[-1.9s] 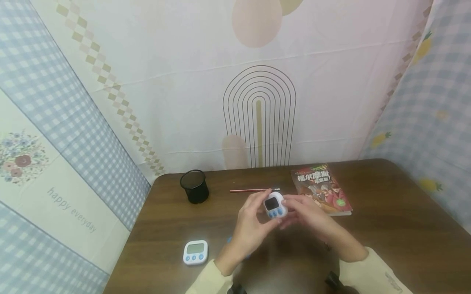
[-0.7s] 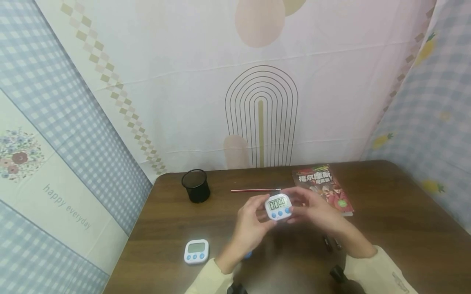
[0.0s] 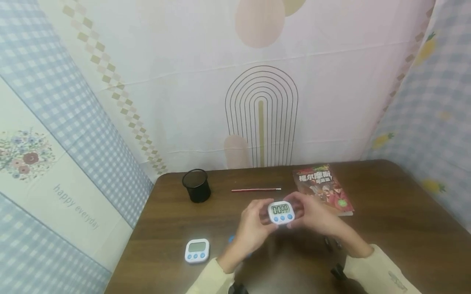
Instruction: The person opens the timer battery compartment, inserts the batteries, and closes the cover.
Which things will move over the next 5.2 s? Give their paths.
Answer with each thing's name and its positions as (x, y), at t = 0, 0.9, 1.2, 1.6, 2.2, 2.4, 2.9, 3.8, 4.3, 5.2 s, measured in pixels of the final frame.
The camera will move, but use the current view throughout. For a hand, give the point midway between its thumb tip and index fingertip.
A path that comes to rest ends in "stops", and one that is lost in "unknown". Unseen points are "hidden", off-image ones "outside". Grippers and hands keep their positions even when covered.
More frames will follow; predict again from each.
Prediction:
white digital timer: (281, 212) (286, 223) (286, 225) (285, 226) (285, 229) (285, 230) (285, 231) (281, 233) stops
blue digital timer: (232, 240) (232, 240) (232, 240) (232, 240) (232, 240) (232, 240) (232, 240) (232, 240) (232, 240) (243, 247)
left hand: (278, 213) (282, 222) (282, 223) (283, 225) (284, 229) (284, 231) (285, 232) (263, 227) (255, 229) (253, 247)
right hand: (287, 214) (292, 224) (292, 227) (291, 228) (290, 231) (290, 233) (290, 235) (274, 225) (267, 225) (265, 220)

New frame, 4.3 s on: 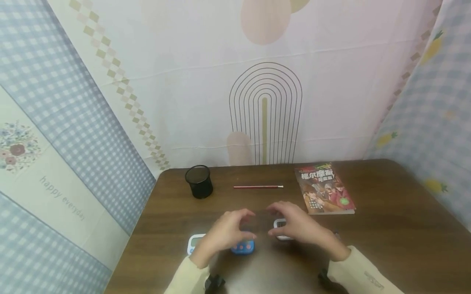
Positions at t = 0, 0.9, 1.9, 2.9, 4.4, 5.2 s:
blue digital timer: (244, 246) (248, 241) (255, 222) (263, 207) (268, 205) (268, 206)
left hand: (257, 226) (255, 243) (260, 220) (267, 207) (264, 203) (262, 202)
right hand: (269, 221) (267, 217) (268, 213) (269, 211) (272, 206) (268, 209)

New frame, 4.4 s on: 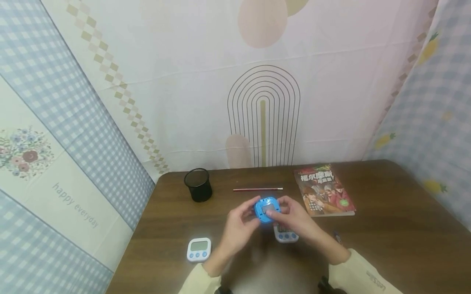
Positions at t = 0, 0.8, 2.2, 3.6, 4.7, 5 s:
blue digital timer: (267, 210) (267, 211) (267, 212) (266, 212) (258, 203) (259, 204)
left hand: (264, 206) (261, 205) (262, 207) (261, 205) (252, 200) (253, 200)
right hand: (272, 208) (268, 211) (269, 212) (268, 211) (273, 224) (276, 231)

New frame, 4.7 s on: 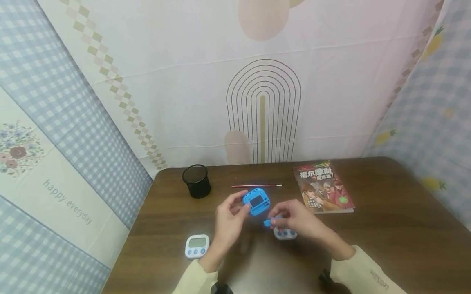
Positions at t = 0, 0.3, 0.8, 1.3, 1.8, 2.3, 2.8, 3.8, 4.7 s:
blue battery cover: (269, 222) (270, 231) (270, 237) (272, 243) (273, 248) (273, 251) (274, 254) (275, 255) (278, 257)
right hand: (271, 222) (274, 229) (274, 236) (277, 243) (278, 247) (278, 250) stops

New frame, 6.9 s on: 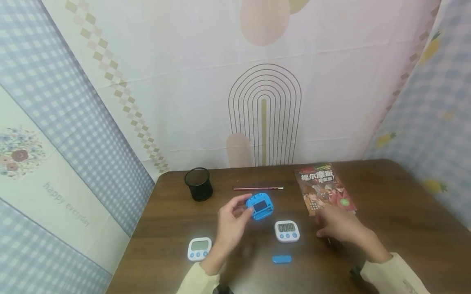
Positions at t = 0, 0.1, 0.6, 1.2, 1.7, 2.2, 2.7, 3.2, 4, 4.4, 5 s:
small black battery: (330, 241) (330, 241) (330, 241) (326, 241) (315, 230) (300, 225) (290, 221) (283, 219) (274, 216) (270, 211) (266, 216)
right hand: (319, 231) (319, 232) (323, 234) (322, 234) (314, 227) (300, 222) (290, 218) (282, 217) (277, 216) (275, 212) (268, 219)

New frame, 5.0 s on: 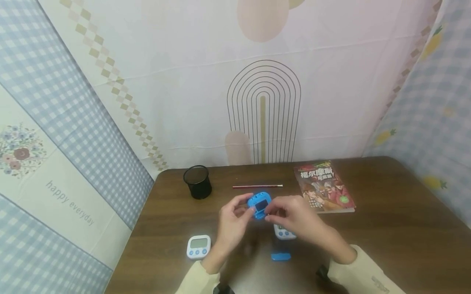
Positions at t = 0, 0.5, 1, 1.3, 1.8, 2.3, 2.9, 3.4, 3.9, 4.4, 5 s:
right hand: (267, 217) (264, 218) (265, 219) (264, 218) (264, 202) (265, 204) (264, 207) (265, 206) (265, 206) (269, 208) (274, 225)

